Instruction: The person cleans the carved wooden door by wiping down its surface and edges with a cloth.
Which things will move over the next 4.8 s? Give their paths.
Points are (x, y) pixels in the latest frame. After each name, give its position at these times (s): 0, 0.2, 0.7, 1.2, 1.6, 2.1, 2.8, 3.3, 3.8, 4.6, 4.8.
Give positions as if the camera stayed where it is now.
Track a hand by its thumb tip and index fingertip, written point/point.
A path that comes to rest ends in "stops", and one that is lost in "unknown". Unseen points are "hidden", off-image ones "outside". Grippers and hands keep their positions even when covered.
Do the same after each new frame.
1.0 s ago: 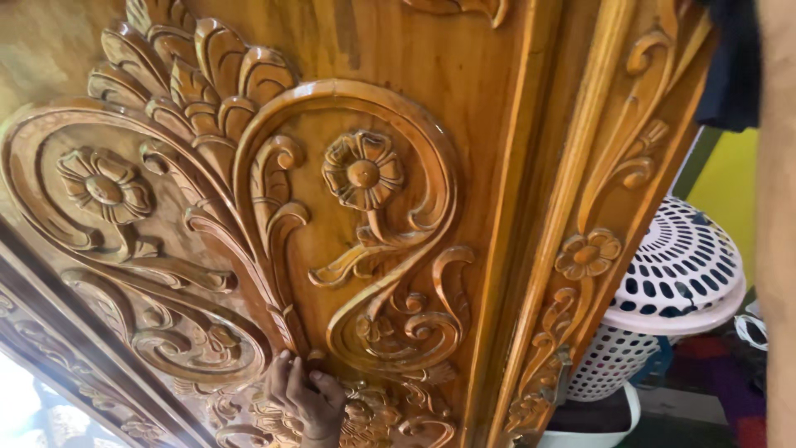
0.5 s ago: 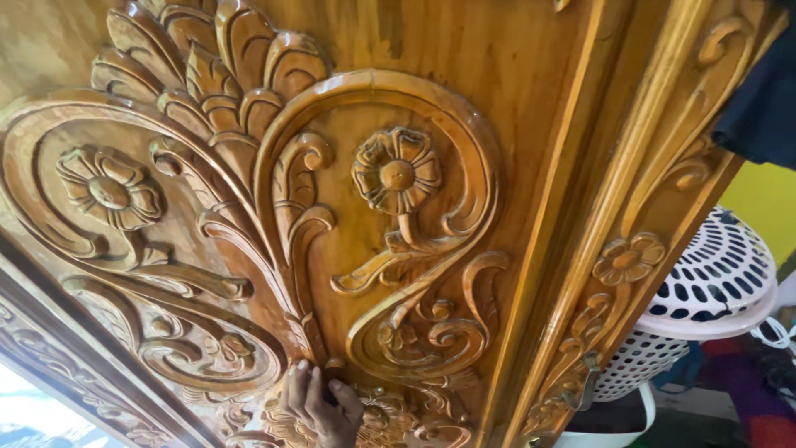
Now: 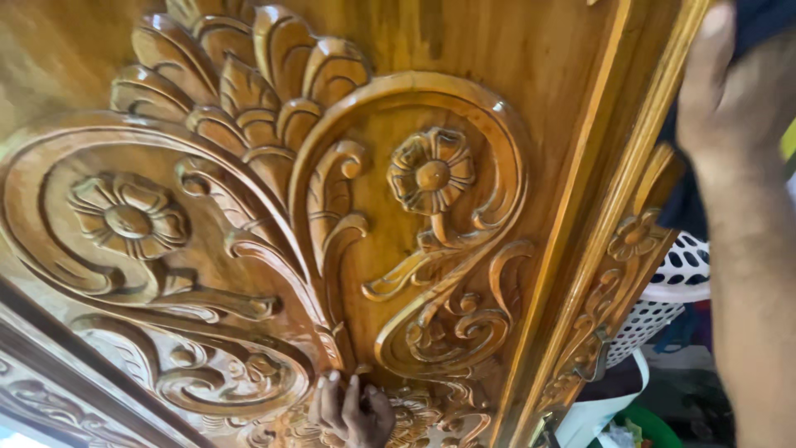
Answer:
dark navy cloth: hidden (716, 135) (629, 277) (544, 338) (448, 346) (315, 296) (346, 201) (464, 125) (504, 247) (539, 352) (542, 384)
left hand: (364, 383)/(351, 376) (370, 390)/(360, 380) (369, 399)/(366, 385) (413, 414)/(410, 407) (505, 434)/(444, 383) (318, 323)/(289, 298) (463, 145)/(467, 44) (531, 165)/(557, 87) unknown

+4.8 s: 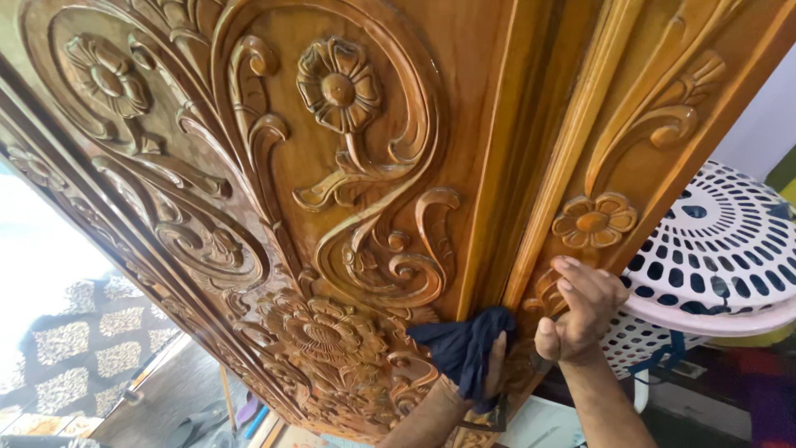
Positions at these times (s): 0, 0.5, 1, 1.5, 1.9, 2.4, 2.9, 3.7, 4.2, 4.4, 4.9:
dark navy cloth: (466, 348) (524, 269) (498, 355) (500, 348) (481, 335) (427, 321) (405, 248) (412, 158) (210, 14) (328, 91) (302, 60)
left hand: (531, 346)/(534, 311) (578, 279)/(591, 236) (537, 364)/(542, 332) (543, 339)/(552, 315) (520, 322)/(531, 301) (475, 316)/(462, 290) (459, 252)/(445, 214) (478, 191)/(473, 116) (311, 53)/outside (360, 110)/(348, 56) (353, 110)/(382, 63)
right hand: (551, 322)/(566, 282) (542, 329)/(566, 286) (549, 344)/(584, 291) (577, 297)/(587, 262) (588, 312)/(594, 278) (587, 308)/(591, 279) (591, 310)/(599, 273) (592, 315)/(599, 283) (591, 324)/(601, 293) (590, 326)/(601, 297) (591, 335)/(609, 301)

